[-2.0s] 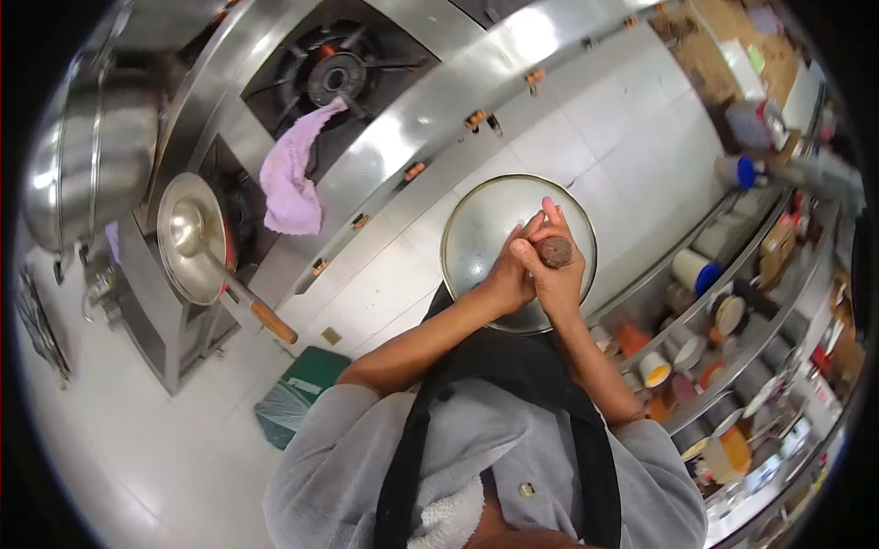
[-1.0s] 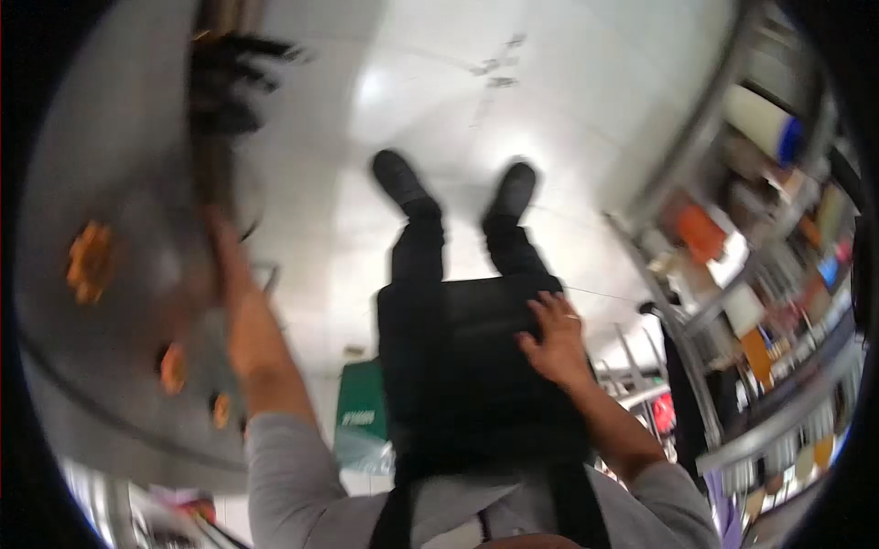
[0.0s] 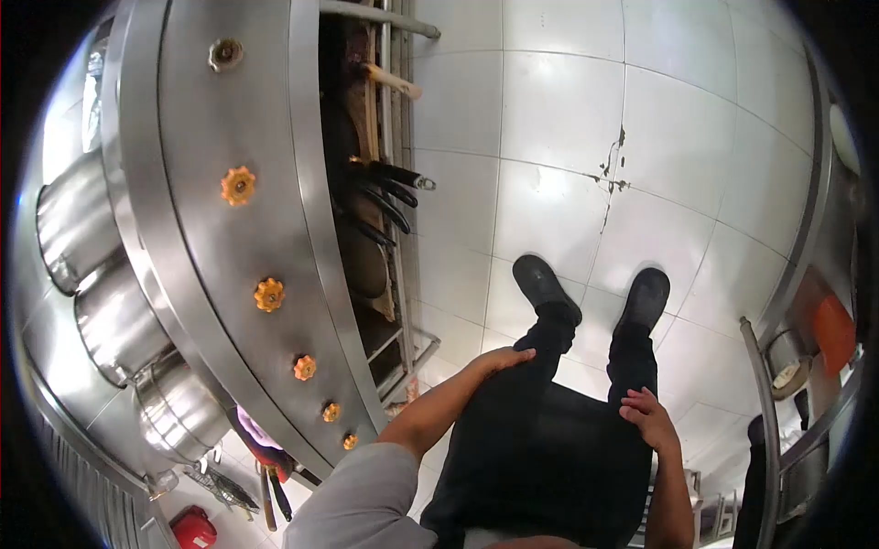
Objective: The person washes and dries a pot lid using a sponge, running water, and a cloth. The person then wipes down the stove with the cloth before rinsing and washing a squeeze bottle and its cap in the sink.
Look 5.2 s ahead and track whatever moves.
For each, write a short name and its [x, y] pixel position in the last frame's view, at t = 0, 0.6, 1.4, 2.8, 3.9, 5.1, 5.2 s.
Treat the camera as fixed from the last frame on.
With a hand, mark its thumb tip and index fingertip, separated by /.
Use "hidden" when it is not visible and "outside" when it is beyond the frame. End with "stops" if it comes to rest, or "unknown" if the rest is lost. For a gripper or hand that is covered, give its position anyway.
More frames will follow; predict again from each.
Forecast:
light pink-purple cloth: [255, 428] [255, 428] [255, 428] [255, 428] [255, 428] [120, 453] [112, 444]
left hand: [533, 351]/[526, 364] [549, 352]/[533, 343] [512, 444]/[512, 418] [410, 417]/[414, 403] [304, 466]/[319, 470] [146, 404]/[138, 393] [140, 392]/[131, 379]
right hand: [622, 413]/[625, 402] [613, 397]/[621, 376] [691, 469]/[698, 455] [695, 499]/[702, 478] [642, 537]/[642, 532] [712, 469]/[703, 461] [717, 465]/[707, 457]

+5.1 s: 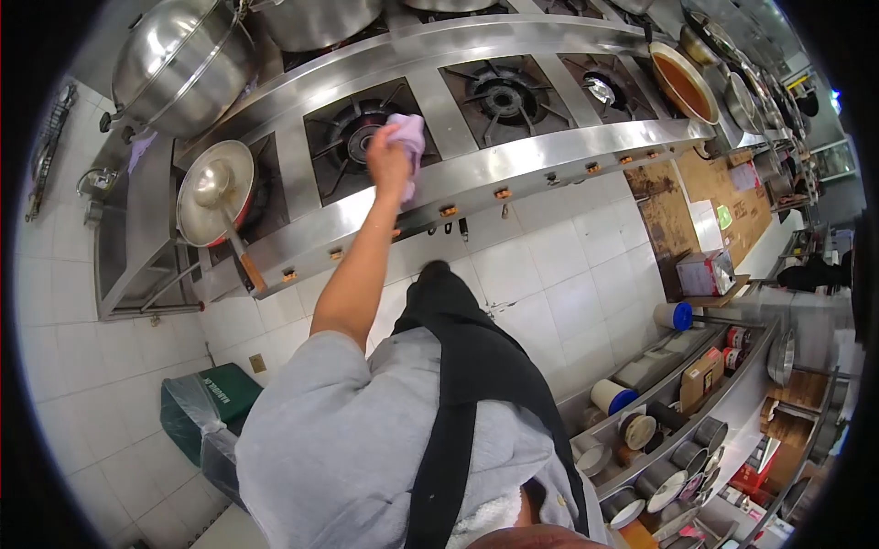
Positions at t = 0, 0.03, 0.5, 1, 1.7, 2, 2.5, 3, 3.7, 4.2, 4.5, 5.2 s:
light pink-purple cloth: [407, 141] [421, 139] [428, 84] [295, 117] [445, 118] [491, 155] [620, 137] [652, 135] stops
left hand: [400, 145]/[399, 128] [416, 145]/[416, 128] [447, 86]/[443, 69] [297, 112]/[294, 105] [453, 126]/[455, 116] [503, 167]/[507, 149] [627, 147]/[635, 138] [700, 167]/[703, 166] [658, 204]/[656, 205] [644, 204]/[640, 205] [646, 222]/[642, 222] [662, 380]/[658, 374]
right hand: [534, 374]/[527, 377] [536, 373]/[528, 376] [548, 324]/[540, 329] [551, 279]/[546, 285] [563, 316]/[560, 322] [574, 342]/[570, 347] [602, 325]/[595, 328] [606, 304]/[597, 308] [588, 301]/[581, 303] [603, 297]/[593, 304] [607, 311]/[595, 316] [563, 403]/[556, 402]

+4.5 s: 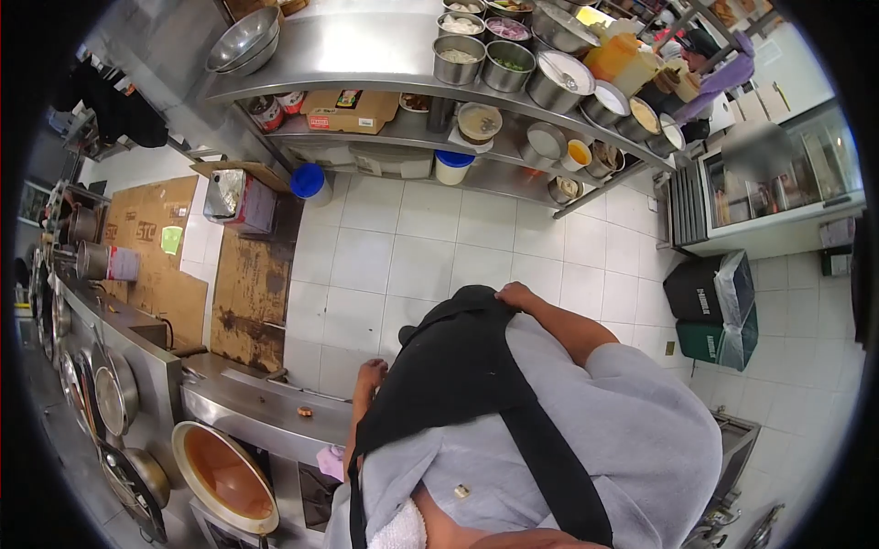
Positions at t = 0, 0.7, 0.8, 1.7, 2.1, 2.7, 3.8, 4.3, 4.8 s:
translucent squeeze bottle: hidden hidden hidden hidden [733, 147] [733, 147] [733, 147] [737, 153] [722, 166]
left hand: [386, 362]/[384, 361] [472, 180]/[461, 185] [469, 139]/[461, 143] [476, 145]/[468, 142] [487, 142]/[475, 140] [498, 173]/[491, 165] [556, 216]/[551, 217] [742, 174]/[739, 147] [741, 181]/[739, 174]
right hand: [493, 299]/[501, 298] [566, 235]/[567, 240] [580, 248]/[580, 251] [591, 280]/[589, 284] [594, 278]/[588, 274] [583, 264]/[583, 272] [594, 269]/[594, 277] [685, 316]/[679, 316] [707, 310]/[702, 312]

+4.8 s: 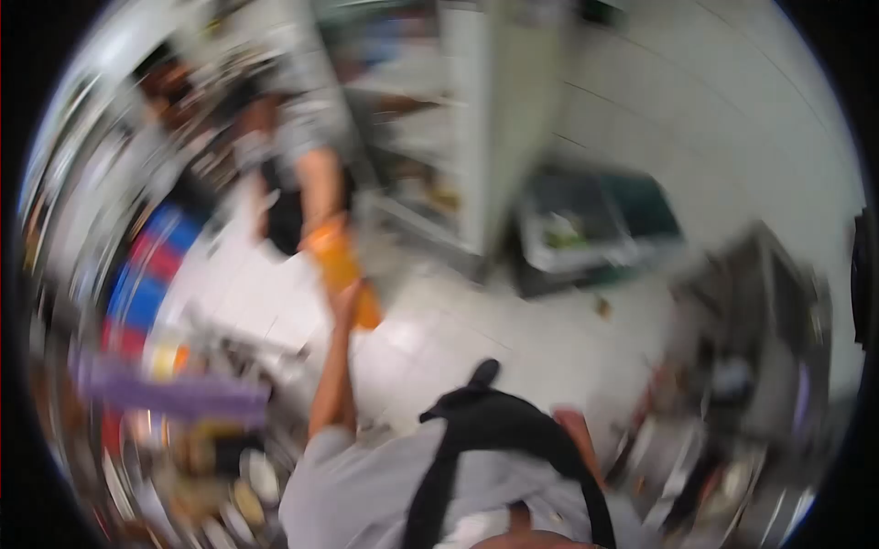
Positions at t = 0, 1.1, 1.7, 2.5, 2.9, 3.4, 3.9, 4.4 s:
translucent squeeze bottle: [345, 277] [781, 305] [815, 270] [789, 310] [782, 321] [782, 323] [777, 302] [781, 308]
squeeze bottle cap: [321, 233] [803, 321] [834, 280] [805, 323] [796, 344] stops
left hand: [362, 278]/[352, 271] [788, 309]/[795, 303] [817, 260]/[815, 282] [799, 308]/[796, 314] [787, 323]/[791, 321] [796, 320]/[791, 326] [789, 306]/[786, 316] [798, 309]/[795, 316]
right hand: [552, 411]/[549, 419] [807, 315]/[804, 317] [831, 285]/[835, 274] [804, 316]/[805, 327] [793, 342]/[801, 348] [793, 344]/[799, 351] stops

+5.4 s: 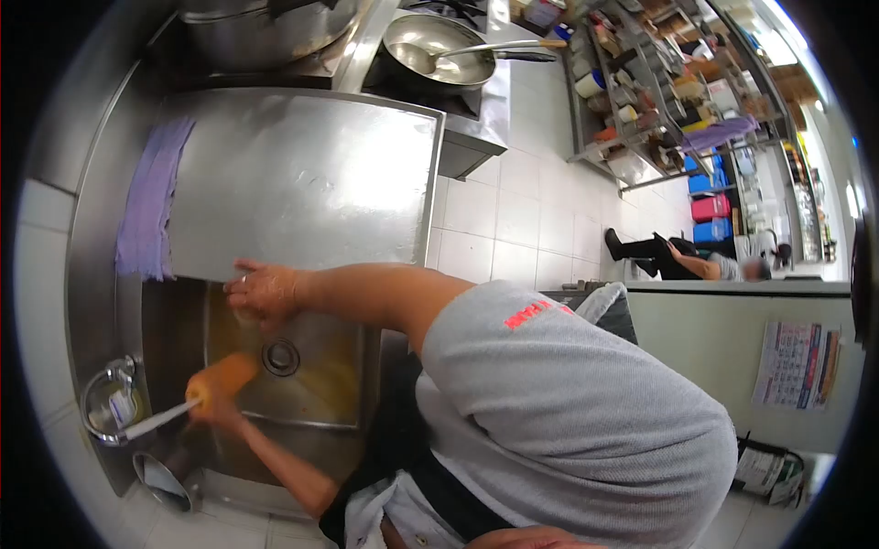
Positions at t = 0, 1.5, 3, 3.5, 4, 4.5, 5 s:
translucent squeeze bottle: [224, 380] [246, 389] [234, 387] [269, 422] [255, 442] [221, 395] [217, 395]
left hand: [217, 376]/[198, 379] [222, 381]/[206, 379] [226, 393]/[207, 394] [255, 391]/[260, 372] [229, 408]/[235, 386] [214, 384]/[193, 394] [218, 388]/[192, 399]
right hand: [264, 326]/[239, 307] [263, 322]/[239, 308] [256, 321]/[224, 310] stops

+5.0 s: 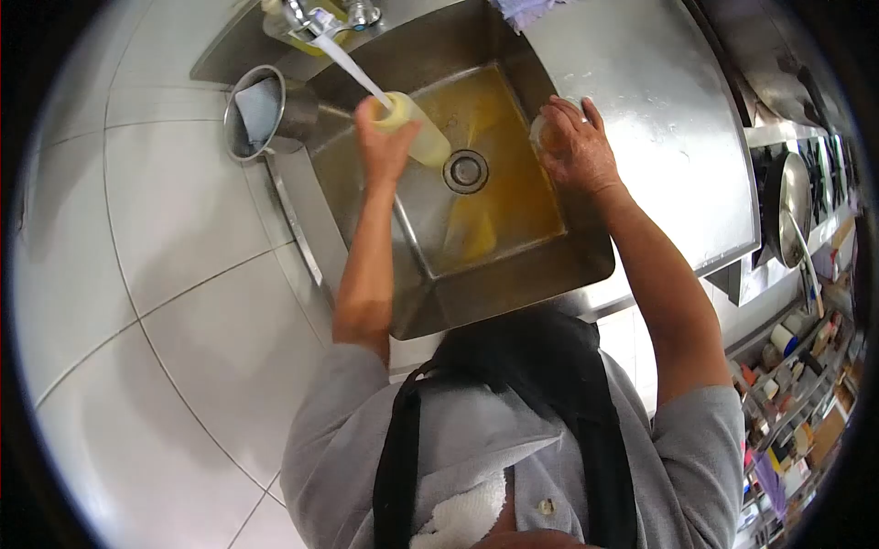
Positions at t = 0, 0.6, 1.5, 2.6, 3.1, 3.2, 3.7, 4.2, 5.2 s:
translucent squeeze bottle: [413, 130] [428, 152] [396, 206] [430, 141] [494, 187] [490, 186] [433, 170] outside outside
left hand: [423, 129]/[388, 105] [413, 136]/[396, 118] [432, 152]/[476, 155] [430, 132]/[396, 111] [449, 168]/[467, 165] [456, 173]/[477, 169] [459, 160]/[482, 151] outside outside
right hand: [550, 145]/[547, 103] [549, 150]/[547, 111] [550, 149]/[547, 109] [550, 150]/[555, 121] [552, 153]/[557, 118] [552, 156]/[557, 117] [549, 154]/[554, 124] [548, 155]/[547, 111] [546, 156]/[551, 119]

